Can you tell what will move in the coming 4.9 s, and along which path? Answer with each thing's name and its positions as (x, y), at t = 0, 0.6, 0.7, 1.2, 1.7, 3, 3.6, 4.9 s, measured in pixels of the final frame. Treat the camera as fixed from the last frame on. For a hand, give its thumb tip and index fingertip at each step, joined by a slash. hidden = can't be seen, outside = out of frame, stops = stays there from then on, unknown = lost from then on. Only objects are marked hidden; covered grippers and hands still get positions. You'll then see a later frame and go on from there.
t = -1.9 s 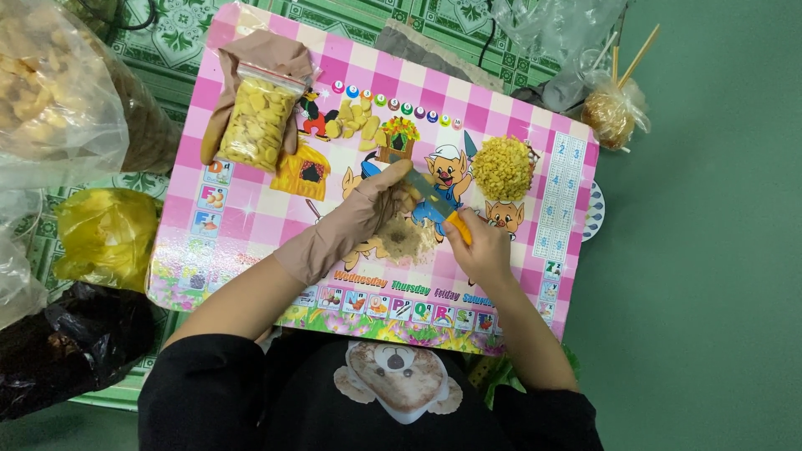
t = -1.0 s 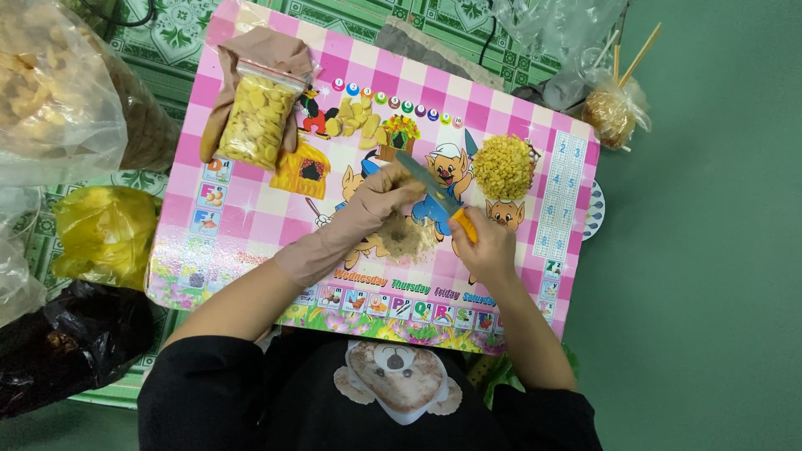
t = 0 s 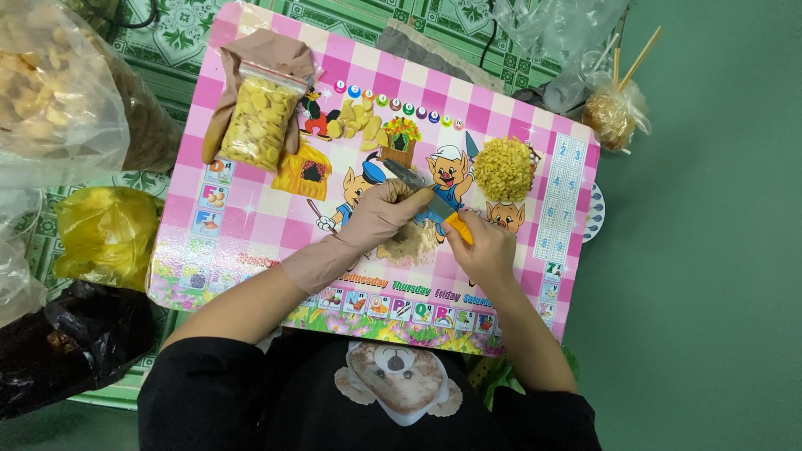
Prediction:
knife with orange handle: (436, 205) (433, 208) (433, 208) (432, 208) (432, 209) (481, 179) (478, 179) (464, 185)
left hand: (427, 185)/(418, 216) (426, 191)/(408, 218) (432, 194)/(408, 217) (427, 188)/(419, 215) (425, 191)/(396, 217) (406, 202)/(424, 181) (408, 201)/(408, 168) (403, 195)/(388, 191)
right hand: (445, 225)/(458, 218) (442, 228)/(455, 219) (441, 228)/(454, 220) (440, 228)/(454, 219) (439, 229)/(453, 222) (486, 202)/(495, 206) (483, 201)/(491, 200) (472, 210)/(480, 209)

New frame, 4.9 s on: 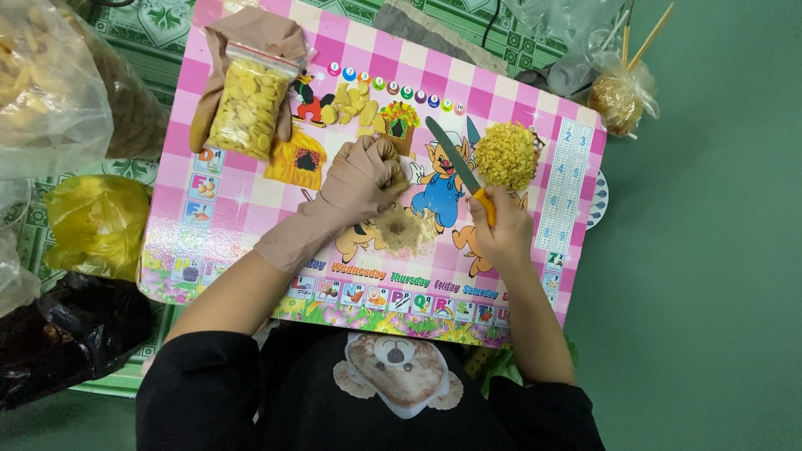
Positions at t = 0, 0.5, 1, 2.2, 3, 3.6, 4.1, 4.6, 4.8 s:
knife with orange handle: (465, 174) (465, 174) (453, 184) (431, 224) (440, 233) (429, 230) stops
left hand: (401, 184)/(385, 180) (405, 192)/(393, 184) (395, 161)/(372, 157) (403, 164)/(384, 171) (413, 170)/(392, 174) (413, 162)/(398, 161) stops
right hand: (474, 200)/(482, 199) (474, 200)/(482, 199) (465, 216)/(454, 228) (449, 254)/(443, 265) (454, 263)/(452, 274) (444, 252)/(439, 261) (438, 254)/(438, 259) (448, 245)/(438, 272) (450, 245)/(442, 277)

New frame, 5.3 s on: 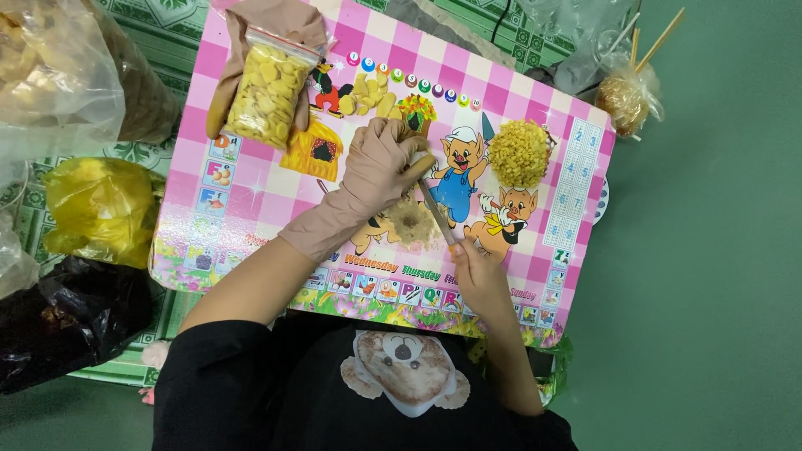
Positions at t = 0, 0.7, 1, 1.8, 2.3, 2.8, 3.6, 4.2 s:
knife with orange handle: (442, 225) (439, 226) (440, 225) (445, 221) (469, 213) (547, 158) (630, 159) (631, 154)
left hand: (431, 156)/(416, 150) (430, 159)/(417, 157) (428, 178)/(422, 169) (410, 189)/(407, 178) (408, 183)/(405, 175) (401, 186)/(409, 172) (405, 186)/(408, 179) (423, 182)/(419, 183)
right hand: (458, 246)/(450, 262) (445, 249)/(450, 258) (448, 249)/(455, 255) (459, 245)/(467, 241) (488, 225)/(495, 232) (565, 180)/(534, 193) (637, 170)/(614, 168) (631, 165)/(607, 165)

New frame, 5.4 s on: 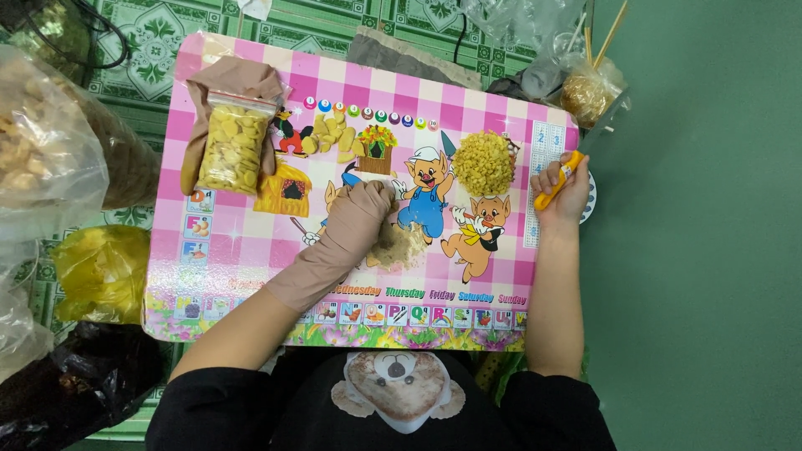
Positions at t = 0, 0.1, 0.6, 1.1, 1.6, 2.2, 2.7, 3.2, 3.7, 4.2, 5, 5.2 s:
knife with orange handle: (585, 145) (584, 145) (583, 146) (585, 147) (586, 145) (585, 146) (586, 145) (585, 144) (580, 144) (452, 175) (628, 166) (639, 167)
left hand: (373, 203)/(379, 201) (372, 203)/(378, 202) (377, 213)/(380, 204) (382, 207)/(384, 198) (394, 200)/(394, 202) (467, 181)/(475, 183) (510, 148)/(511, 152) (397, 185)/(395, 174) (399, 219)/(398, 203) (379, 206)/(394, 185) (398, 180)/(395, 182) (415, 184)/(421, 185)
right hand: (587, 157)/(564, 161) (587, 157)/(564, 160) (587, 157)/(563, 161) (587, 158)/(564, 161) (590, 157)/(564, 162) (590, 154)/(564, 161) (589, 153)/(563, 162) (589, 156)/(562, 159) (587, 153)/(559, 160) (471, 197)/(465, 199) (618, 183)/(608, 168) (629, 182)/(618, 168)

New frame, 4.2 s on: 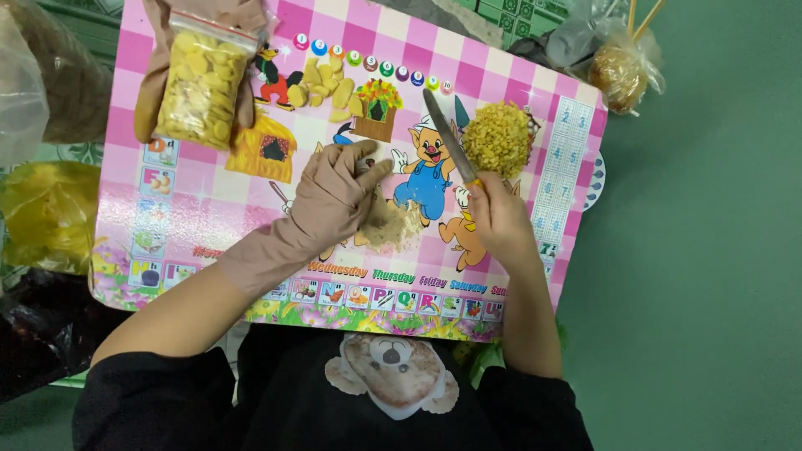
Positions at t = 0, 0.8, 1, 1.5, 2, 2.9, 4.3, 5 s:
knife with orange handle: (459, 157) (661, 173) (672, 174) (669, 165) (663, 161) (658, 158) (405, 201) (402, 202)
left hand: (370, 185)/(390, 163) (395, 153)/(391, 155) (415, 160)/(421, 162) (515, 140)/(503, 131) (522, 141)/(492, 143) (533, 112)/(516, 128) (379, 156)/(377, 148) (384, 157)/(367, 159)
right hand: (477, 186)/(469, 186) (647, 192)/(637, 171) (658, 191)/(647, 172) (655, 183)/(633, 167) (647, 180)/(625, 170) (647, 176)/(623, 166) (422, 229)/(411, 194) (415, 233)/(406, 196)

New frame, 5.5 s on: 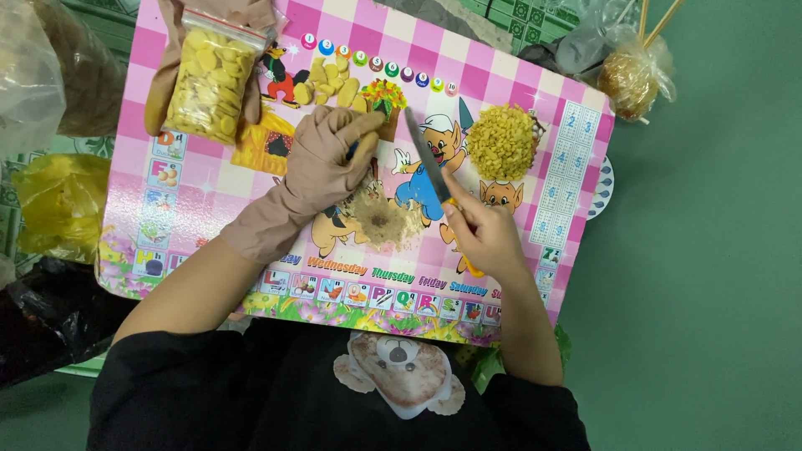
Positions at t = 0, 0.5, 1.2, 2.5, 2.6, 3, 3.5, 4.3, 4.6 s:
knife with orange handle: (439, 184) (614, 136) (630, 140) (626, 137) (626, 136) (627, 137) (627, 140) (626, 137) (632, 141)
left hand: (370, 137)/(385, 116) (406, 187)/(402, 155) (399, 173)/(397, 177) (415, 142)/(413, 153) (415, 158)/(420, 156) (413, 166)/(415, 168) (422, 164)/(428, 165) (519, 132)/(517, 133) (548, 126)/(531, 128)
right hand: (451, 210)/(443, 175) (610, 154)/(637, 136) (630, 156)/(646, 143) (626, 153)/(640, 138) (626, 153)/(639, 138) (626, 154)/(640, 138) (626, 153)/(642, 139) (626, 152)/(639, 136) (609, 144)/(637, 141)

